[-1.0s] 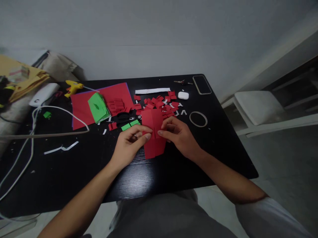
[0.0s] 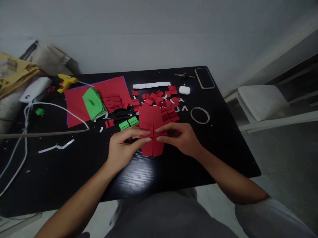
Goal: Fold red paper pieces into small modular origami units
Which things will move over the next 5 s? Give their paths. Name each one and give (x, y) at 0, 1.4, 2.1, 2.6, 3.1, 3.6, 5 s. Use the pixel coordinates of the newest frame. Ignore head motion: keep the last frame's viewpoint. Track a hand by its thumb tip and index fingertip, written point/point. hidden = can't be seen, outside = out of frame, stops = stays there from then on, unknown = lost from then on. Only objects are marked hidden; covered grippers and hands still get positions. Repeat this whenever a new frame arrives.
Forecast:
folded red paper sheet: (152, 132) (151, 132) (149, 125) (152, 127) (151, 123) (153, 124) (153, 132)
left hand: (151, 139)/(149, 133) (150, 143)/(151, 138) (145, 140)/(145, 137) (147, 142)/(145, 137) (146, 140)/(146, 132) (147, 137)/(142, 122) (148, 142)/(148, 131)
right hand: (156, 141)/(156, 131) (158, 134)/(158, 130) (160, 141)/(156, 139) (161, 139)/(158, 137) (162, 137)/(158, 131) (161, 133)/(160, 125) (159, 141)/(157, 140)

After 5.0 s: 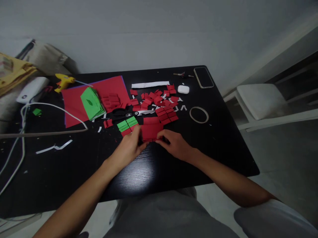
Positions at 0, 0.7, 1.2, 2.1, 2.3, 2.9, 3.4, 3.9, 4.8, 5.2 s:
folded red paper sheet: (152, 132) (152, 130) (151, 130) (150, 130) (151, 130) (150, 130) (151, 131) (151, 131) (145, 83) (141, 92)
left hand: (147, 142)/(147, 131) (148, 141)/(146, 135) (148, 141)/(146, 129) (148, 142)/(144, 137) (147, 142)/(143, 136) (146, 143)/(145, 139) (147, 143)/(144, 140) (147, 143)/(144, 140) (135, 104)/(132, 92) (135, 104)/(112, 85)
right hand: (158, 141)/(156, 140) (157, 140)/(156, 139) (157, 140)/(156, 137) (156, 141)/(156, 137) (156, 140)/(157, 136) (156, 141)/(156, 138) (156, 140)/(156, 139) (156, 140)/(156, 139) (159, 97)/(154, 90) (158, 101)/(154, 96)

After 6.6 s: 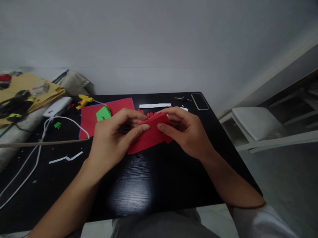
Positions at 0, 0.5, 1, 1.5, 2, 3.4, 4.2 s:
folded red paper sheet: (150, 133) (151, 131) (149, 134) (148, 134) (150, 138) (159, 132) (154, 138)
left hand: (148, 127)/(145, 119) (145, 126)/(145, 124) (145, 125)/(144, 124) (146, 126)/(149, 125) (147, 126)/(153, 125) (148, 131)/(152, 130) (148, 132)/(151, 130)
right hand: (156, 126)/(157, 115) (169, 115)/(166, 111) (174, 113)/(176, 102) (158, 123)/(163, 120) (159, 118)/(165, 117) (157, 134)/(162, 130) (158, 130)/(162, 126)

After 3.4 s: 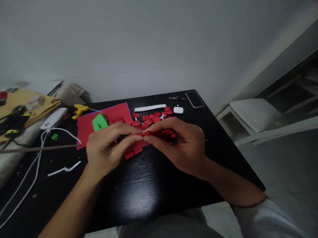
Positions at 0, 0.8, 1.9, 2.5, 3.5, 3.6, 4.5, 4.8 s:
folded red paper sheet: (148, 136) (143, 142) (143, 146) (144, 140) (143, 140) (142, 140) (143, 140) (141, 144)
left hand: (138, 135)/(141, 134) (138, 136)/(141, 134) (144, 138)/(144, 134) (142, 138)/(143, 136) (133, 122)/(129, 125) (133, 122)/(129, 125) (139, 138)/(134, 127) (140, 137)/(138, 132)
right hand: (145, 138)/(149, 134) (146, 134)/(149, 129) (146, 130)/(150, 124) (143, 136)/(147, 131) (154, 120)/(152, 117) (154, 120)/(151, 119) (151, 135)/(149, 128) (148, 139)/(146, 133)

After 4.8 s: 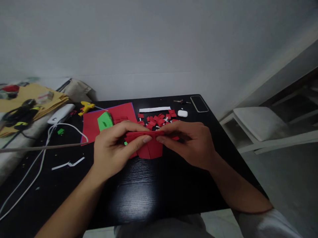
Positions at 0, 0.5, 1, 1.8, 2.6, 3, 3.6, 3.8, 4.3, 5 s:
folded red paper sheet: (150, 144) (152, 145) (153, 146) (154, 147) (155, 148) (155, 148) (155, 144) (155, 139) (158, 136) (160, 145)
left hand: (149, 137)/(148, 132) (150, 135)/(148, 133) (153, 136)/(151, 134) (153, 136)/(149, 132) (146, 128)/(146, 132) (144, 126)/(144, 132) (153, 138)/(149, 118) (151, 136)/(146, 118) (140, 130)/(137, 122) (151, 129)/(149, 129)
right hand: (157, 139)/(155, 134) (156, 141)/(154, 132) (157, 135)/(156, 136) (158, 132)/(159, 132) (159, 129)/(160, 130) (159, 128)/(161, 129) (160, 124)/(163, 124) (158, 130)/(160, 123) (157, 130)/(163, 120) (153, 136)/(156, 130)

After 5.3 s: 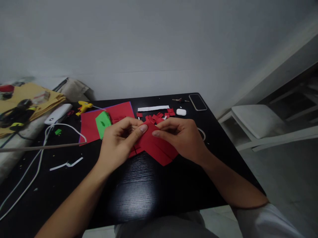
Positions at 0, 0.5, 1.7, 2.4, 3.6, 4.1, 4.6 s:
folded red paper sheet: (158, 143) (157, 147) (157, 147) (160, 150) (161, 154) (161, 145) (143, 152)
left hand: (147, 127)/(145, 129) (148, 129)/(146, 130) (149, 129)/(149, 132) (149, 131)/(149, 135) (148, 136)/(148, 141) (137, 130)/(137, 134) (145, 132)/(143, 138)
right hand: (150, 134)/(153, 130) (149, 137)/(152, 135) (151, 135)/(154, 132) (152, 136)/(155, 136) (151, 136)/(153, 137) (156, 127)/(158, 128) (153, 134)/(154, 136)

